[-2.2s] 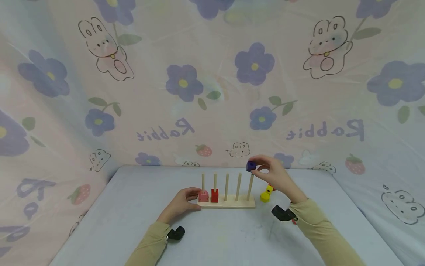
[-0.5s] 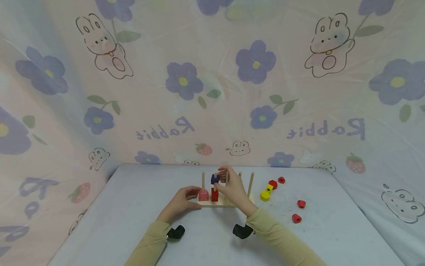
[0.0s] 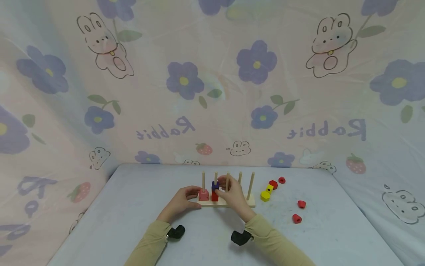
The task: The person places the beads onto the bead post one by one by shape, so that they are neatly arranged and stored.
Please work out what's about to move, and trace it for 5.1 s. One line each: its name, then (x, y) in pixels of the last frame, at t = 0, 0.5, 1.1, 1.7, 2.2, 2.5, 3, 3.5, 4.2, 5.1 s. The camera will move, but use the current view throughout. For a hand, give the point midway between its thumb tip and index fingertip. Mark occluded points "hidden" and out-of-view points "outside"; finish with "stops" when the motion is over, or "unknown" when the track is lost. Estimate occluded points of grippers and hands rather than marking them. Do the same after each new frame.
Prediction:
yellow polygon bead: (270, 188) (270, 188) (270, 188) (270, 188) (270, 188) (270, 188) (270, 188) (271, 189) (272, 179) (240, 165)
right hand: (218, 186) (219, 188) (231, 191) (262, 193) (274, 185) (272, 185) (271, 187) (273, 190) (275, 180) (243, 165)

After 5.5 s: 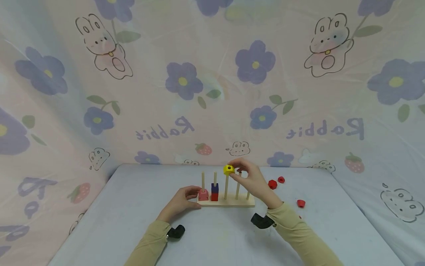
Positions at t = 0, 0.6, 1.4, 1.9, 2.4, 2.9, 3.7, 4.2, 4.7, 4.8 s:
yellow polygon bead: (228, 170) (228, 173) (226, 193) stops
right hand: (231, 170) (230, 174) (230, 195) (232, 195) (245, 195) (265, 194) (266, 193) (266, 196) stops

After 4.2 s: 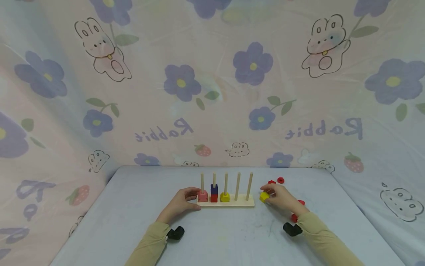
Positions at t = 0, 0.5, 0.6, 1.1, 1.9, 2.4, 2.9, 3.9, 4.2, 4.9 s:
yellow polygon bead: (264, 197) (265, 198) (266, 199) (267, 197) (259, 163) (239, 163) (226, 170) (227, 178) (226, 183) (225, 191)
right hand: (265, 197) (266, 200) (266, 200) (268, 200) (259, 165) (239, 164) (226, 171) (228, 178) (229, 183) (229, 191)

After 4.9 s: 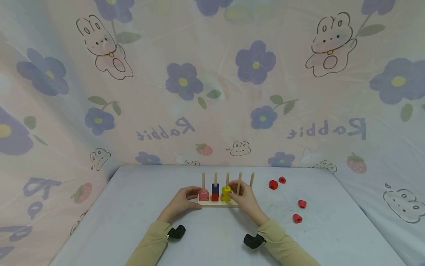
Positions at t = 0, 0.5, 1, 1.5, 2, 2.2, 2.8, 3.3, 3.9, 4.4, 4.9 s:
red polygon bead: (273, 185) (273, 185) (273, 185) (273, 185) (273, 185) (273, 185) (273, 188) (274, 190) (273, 192) (271, 192) (272, 174)
right hand: (231, 190) (239, 195) (254, 201) (273, 184) (278, 183) (278, 183) (277, 187) (276, 191) (275, 193) (273, 192) (274, 175)

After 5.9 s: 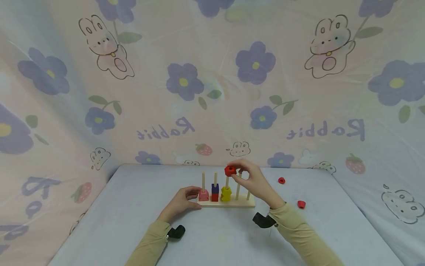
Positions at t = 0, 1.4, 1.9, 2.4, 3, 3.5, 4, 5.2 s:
red polygon bead: (230, 171) (227, 185) stops
small red rounded bead: (297, 218) (297, 218) (297, 218) (297, 218) (297, 218) (297, 218) (297, 217) (278, 184)
right hand: (232, 172) (230, 183) (236, 184) (262, 194) (292, 203) (299, 215) (296, 217) (278, 186)

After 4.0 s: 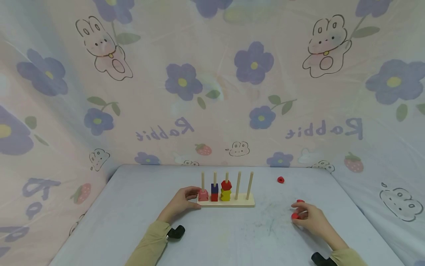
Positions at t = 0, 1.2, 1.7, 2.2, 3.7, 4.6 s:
small red rounded bead: (296, 216) (277, 184) (250, 171) (241, 172) (237, 196) (236, 198)
right hand: (295, 216) (277, 186) (252, 173) (242, 173) (238, 196) (268, 190)

